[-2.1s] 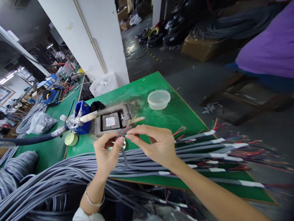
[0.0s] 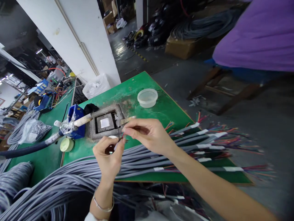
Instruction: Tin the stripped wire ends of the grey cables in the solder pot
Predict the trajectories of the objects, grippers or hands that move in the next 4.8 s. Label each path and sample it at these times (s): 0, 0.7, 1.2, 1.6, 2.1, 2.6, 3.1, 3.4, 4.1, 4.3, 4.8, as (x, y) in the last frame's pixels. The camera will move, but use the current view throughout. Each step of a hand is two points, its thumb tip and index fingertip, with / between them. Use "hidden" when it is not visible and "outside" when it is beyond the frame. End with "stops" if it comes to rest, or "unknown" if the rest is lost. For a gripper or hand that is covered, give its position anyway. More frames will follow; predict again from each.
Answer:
grey cable with stripped wire ends: (116, 146) (115, 161) (115, 162) (114, 151) (115, 165) (116, 166) (117, 165) (116, 165) (110, 149) (110, 149) (114, 164)
left hand: (123, 140)/(122, 144) (116, 137)/(115, 149) (116, 140)/(116, 148) (121, 141)/(118, 149) (116, 140)/(116, 148) (117, 141)/(117, 149) (122, 138)/(121, 147) (116, 139)/(117, 147) (115, 140)/(116, 141) (115, 140)/(117, 143) (113, 140)/(115, 146)
right hand: (123, 130)/(123, 134) (121, 132)/(120, 135) (122, 128)/(123, 132) (125, 129)/(124, 133) (120, 137)/(121, 141) (119, 139)/(119, 135) (121, 134)/(122, 138) (126, 124)/(125, 131) (123, 126)/(123, 132) (121, 132)/(119, 135) (121, 132)/(120, 138)

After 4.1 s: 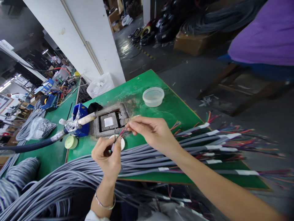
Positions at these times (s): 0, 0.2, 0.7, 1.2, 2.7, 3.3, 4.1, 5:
grey cable with stripped wire ends: (114, 146) (113, 146) (118, 161) (115, 149) (108, 144) (111, 163) (111, 150) (99, 154)
left hand: (119, 137)/(120, 139) (119, 138)/(120, 141) (117, 138)/(118, 143) (124, 140)/(123, 147) (114, 139)/(111, 148) (114, 140)/(115, 142) (118, 140)/(118, 144) (109, 137)/(106, 142)
right hand: (127, 124)/(127, 130) (126, 130)/(123, 133) (125, 130)/(124, 136) (126, 132)/(129, 138) (131, 122)/(134, 128) (117, 143)/(116, 141) (120, 136)/(120, 139) (130, 126)/(130, 128)

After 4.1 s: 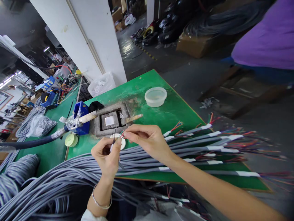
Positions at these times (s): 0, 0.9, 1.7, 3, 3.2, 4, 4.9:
grey cable with stripped wire ends: (113, 147) (100, 152) (101, 149) (108, 139) (108, 139) (106, 144) (114, 150)
left hand: (120, 138)/(120, 142) (111, 135)/(107, 140) (111, 134)/(110, 136) (111, 120)/(112, 120) (111, 120)/(113, 120) (115, 119)/(113, 127) (118, 131)/(115, 133)
right hand: (122, 134)/(122, 137) (133, 125)/(132, 126) (135, 122)/(134, 124) (138, 119)/(137, 123) (139, 119)/(137, 122) (134, 119)/(133, 122) (119, 138)/(114, 133)

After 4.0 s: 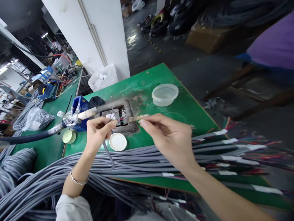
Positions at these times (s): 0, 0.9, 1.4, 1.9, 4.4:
grey cable with stripped wire ends: (106, 147) (116, 157) (114, 168) (117, 172) (105, 140)
left hand: (118, 120)/(114, 128) (122, 136)/(117, 137) (110, 139)/(123, 147) (121, 145)/(122, 151) (105, 120)/(106, 123)
right hand: (141, 121)/(139, 124) (122, 142)/(116, 136) unknown

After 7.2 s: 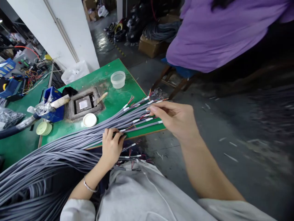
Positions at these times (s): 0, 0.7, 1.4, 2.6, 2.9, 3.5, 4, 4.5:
grey cable with stripped wire ends: (118, 133) (88, 122) (82, 118) (78, 131) (81, 134) (80, 129) stops
left hand: (123, 136)/(124, 135) (89, 117)/(93, 119) (83, 113)/(89, 119) (87, 117)/(86, 119) (88, 120)/(87, 121) (82, 108)/(83, 110) stops
right hand: (149, 108)/(147, 111) (104, 95)/(103, 98) (87, 106)/(86, 109) (94, 99)/(94, 103) (94, 100)/(94, 104) (96, 96)/(96, 101) stops

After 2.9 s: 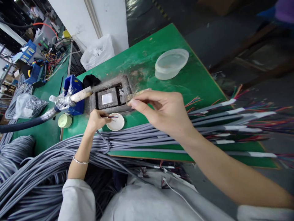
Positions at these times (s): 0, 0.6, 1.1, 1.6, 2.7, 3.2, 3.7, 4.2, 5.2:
grey cable with stripped wire ends: (102, 136) (101, 129) (101, 127) (100, 128) (100, 128) (99, 128) (102, 141) (105, 150) (111, 129)
left hand: (111, 120)/(110, 120) (104, 103)/(104, 105) (104, 102)/(104, 104) (106, 102)/(105, 105) (104, 102)/(104, 104) (105, 100)/(103, 104) (112, 110)/(107, 116) (121, 116)/(117, 120) (121, 118)/(123, 120)
right hand: (130, 102)/(129, 108) (135, 98)/(133, 106) (133, 100)/(133, 108) (136, 98)/(134, 106) (139, 97)/(137, 106) (141, 95)/(140, 104) (125, 110)/(121, 105) (123, 115)/(121, 116) (121, 115)/(121, 116)

